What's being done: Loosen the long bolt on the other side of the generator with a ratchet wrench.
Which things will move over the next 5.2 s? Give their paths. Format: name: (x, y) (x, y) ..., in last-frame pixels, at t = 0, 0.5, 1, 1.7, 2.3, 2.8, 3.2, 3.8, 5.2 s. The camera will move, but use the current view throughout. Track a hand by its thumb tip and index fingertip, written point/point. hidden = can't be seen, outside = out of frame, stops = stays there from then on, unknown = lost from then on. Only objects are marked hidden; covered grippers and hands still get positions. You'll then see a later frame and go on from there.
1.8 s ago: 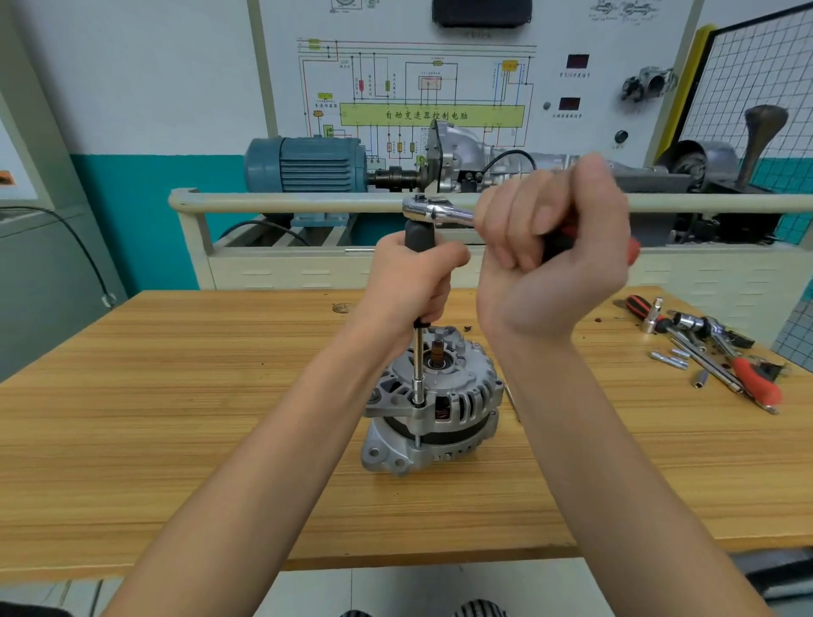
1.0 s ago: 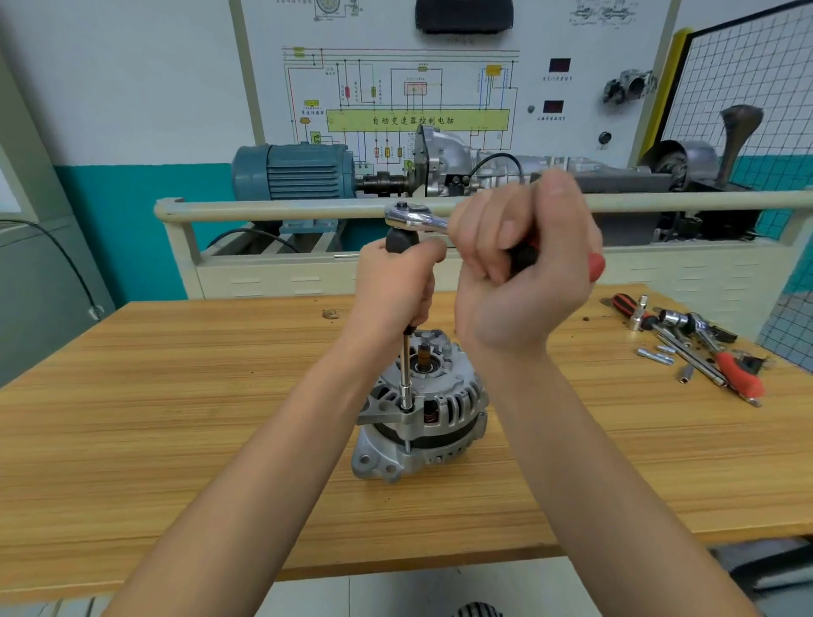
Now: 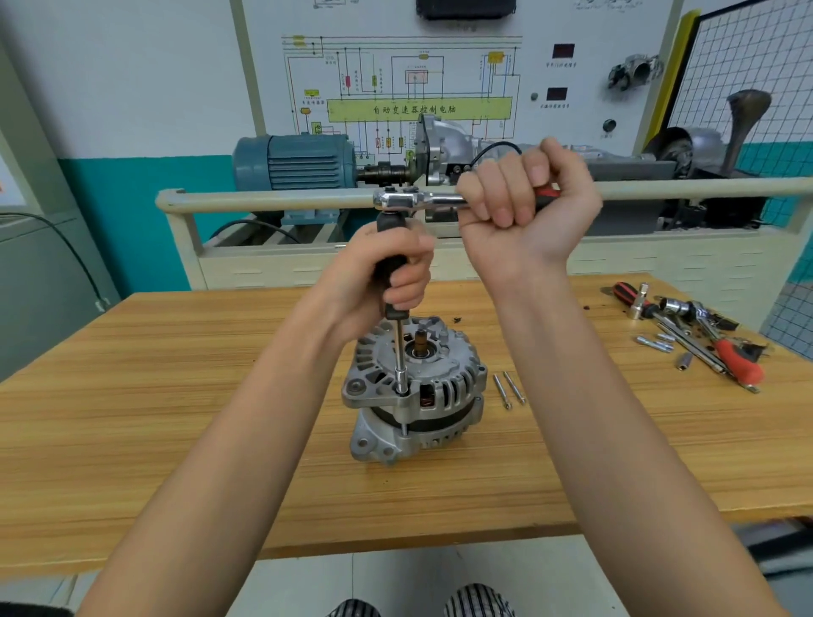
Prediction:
ratchet wrench with red and black handle: (470, 200) (488, 216) (479, 203) (476, 203) (473, 203) (478, 203) (487, 214) (476, 205) (471, 201)
right hand: (529, 139)/(543, 184) (524, 150)/(517, 193) (540, 144)/(544, 196) (531, 141)/(534, 199) (534, 148)/(547, 192) (534, 129)/(537, 192) (527, 149)/(522, 205) (532, 141)/(533, 200) (531, 142)/(537, 194)

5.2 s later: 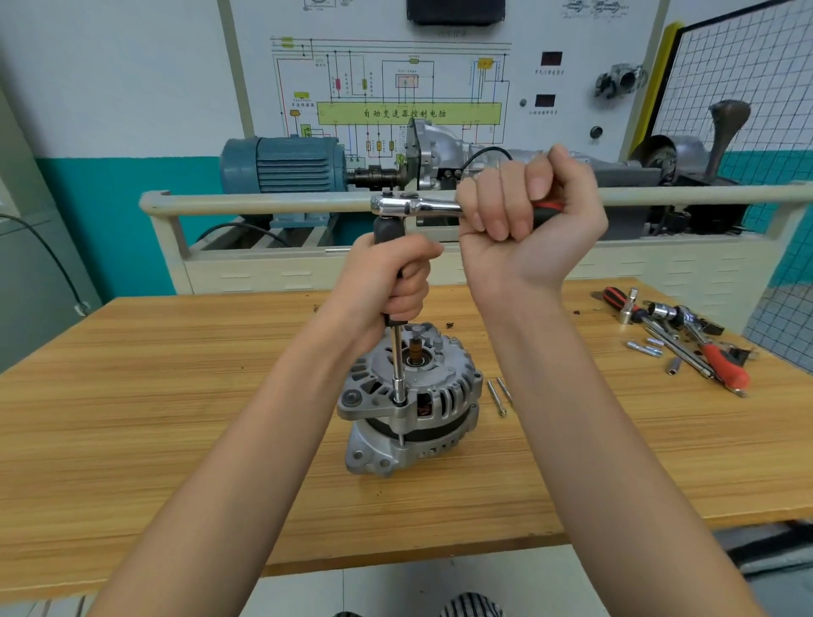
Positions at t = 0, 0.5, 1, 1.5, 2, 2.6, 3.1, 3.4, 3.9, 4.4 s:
ratchet wrench with red and black handle: (470, 209) (464, 205) (473, 229) (482, 211) (486, 209) (491, 236) (460, 208) (452, 226) (443, 207) (444, 204)
black-handled socket driver: (394, 310) (392, 314) (395, 313) (404, 313) (404, 312) (406, 313) (390, 312) (384, 311) (373, 309) (372, 310)
long steel bolt: (401, 439) (402, 442) (403, 441) (411, 441) (413, 440) (411, 436) (397, 440) (389, 437) (381, 435) (378, 434)
left hand: (441, 253)/(399, 274) (440, 254)/(406, 272) (426, 255)/(401, 263) (457, 252)/(407, 272) (455, 254)/(418, 268) (436, 253)/(420, 260) (453, 262)/(397, 279) (420, 254)/(405, 265) (426, 255)/(376, 276) (422, 261)/(388, 273)
right hand: (530, 150)/(538, 204) (524, 140)/(538, 191) (495, 167)/(498, 198) (546, 153)/(560, 202) (548, 144)/(558, 202) (516, 176)/(511, 243) (520, 154)/(534, 194) (467, 164)/(463, 220) (504, 151)/(516, 192) (500, 134)/(506, 194)

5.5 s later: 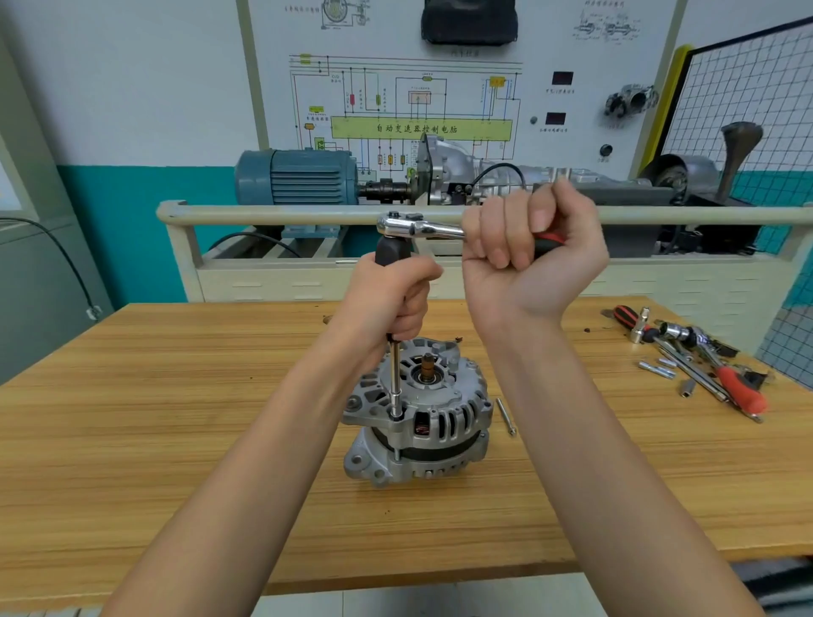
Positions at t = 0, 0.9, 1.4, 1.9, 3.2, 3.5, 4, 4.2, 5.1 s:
ratchet wrench with red and black handle: (474, 234) (476, 248) (476, 243) (472, 228) (468, 224) (478, 237) (469, 228) (477, 236) (473, 251)
left hand: (436, 273)/(400, 288) (427, 262)/(406, 271) (435, 276)/(401, 288) (450, 280)/(402, 298) (445, 276)/(398, 293) (439, 267)/(406, 286) (451, 274)/(403, 287) (444, 269)/(401, 285) (425, 265)/(409, 281)
right hand: (536, 180)/(540, 234) (507, 192)/(499, 238) (506, 182)/(503, 235) (536, 175)/(548, 222) (530, 164)/(539, 215) (536, 177)/(537, 237) (534, 173)/(545, 219) (536, 179)/(540, 237) (487, 193)/(488, 235)

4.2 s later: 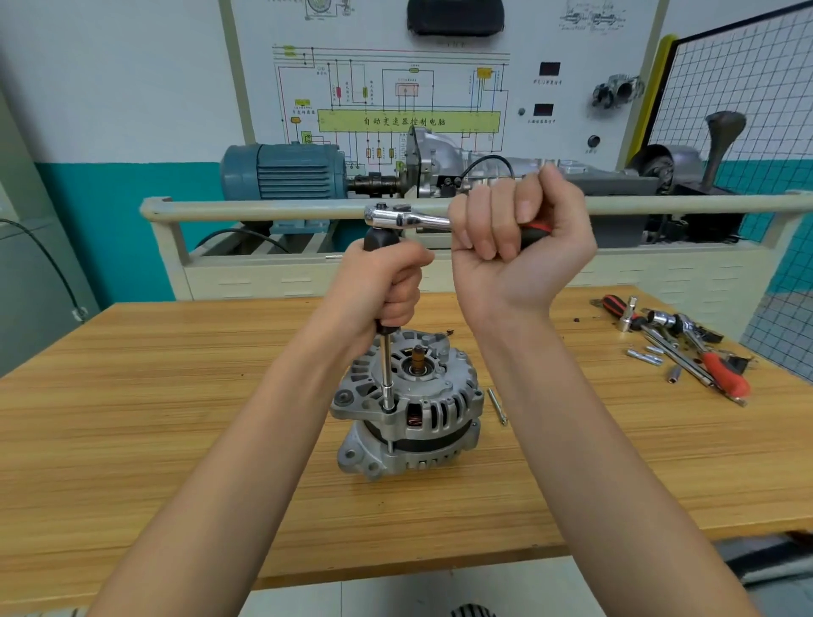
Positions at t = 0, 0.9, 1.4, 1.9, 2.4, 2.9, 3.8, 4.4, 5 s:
ratchet wrench with red and black handle: (462, 225) (457, 240) (464, 223) (461, 217) (473, 239) (458, 223) (464, 237) (468, 227) (468, 222)
left hand: (432, 260)/(388, 276) (413, 257)/(396, 272) (436, 261)/(391, 278) (434, 263)/(398, 278) (427, 263)/(406, 279) (424, 257)/(388, 273) (421, 256)/(395, 271) (425, 270)/(395, 278) (433, 270)/(394, 282)
right hand: (520, 167)/(524, 225) (469, 181)/(470, 222) (520, 165)/(530, 218) (520, 167)/(537, 205) (494, 188)/(497, 224) (514, 162)/(520, 220) (492, 173)/(492, 225) (516, 165)/(508, 231) (530, 165)/(536, 219)

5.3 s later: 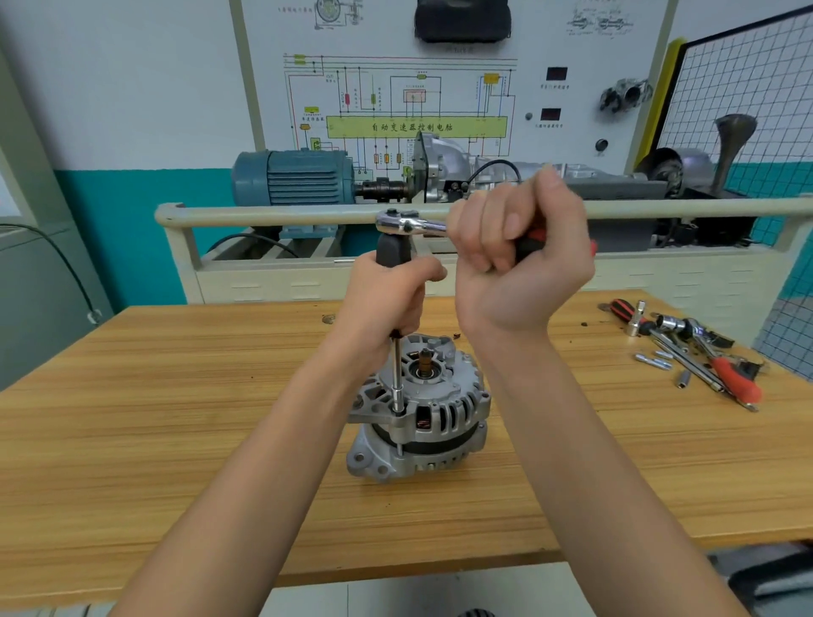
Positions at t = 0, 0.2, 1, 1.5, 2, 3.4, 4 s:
ratchet wrench with red and black handle: (481, 234) (465, 221) (465, 222) (474, 226) (481, 236) (474, 231) (476, 228)
left hand: (440, 276)/(405, 283) (444, 277)/(400, 296) (450, 278)/(399, 295) (441, 278)/(405, 288) (423, 270)/(397, 280) (435, 273)/(406, 287) (452, 281)/(407, 297)
right hand: (518, 173)/(510, 238) (528, 165)/(535, 210) (527, 169)/(536, 213) (527, 160)/(533, 221) (514, 175)/(511, 237) (531, 173)/(538, 231) (536, 175)/(549, 222)

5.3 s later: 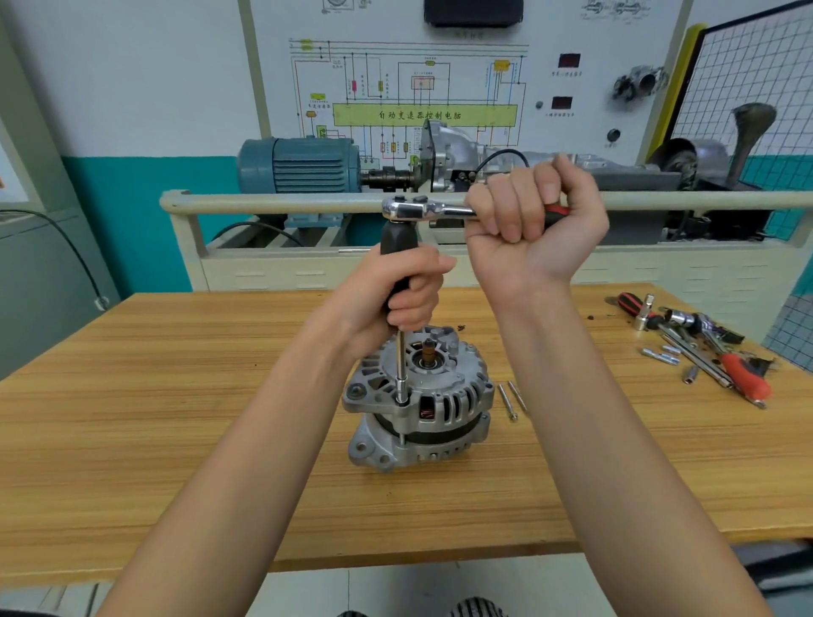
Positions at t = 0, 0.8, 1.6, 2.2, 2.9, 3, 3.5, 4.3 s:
left hand: (458, 270)/(408, 286) (451, 264)/(401, 282) (454, 254)/(408, 267) (457, 264)/(412, 282) (448, 263)/(405, 280) (452, 259)/(405, 275) (452, 266)/(414, 276) (453, 262)/(406, 286)

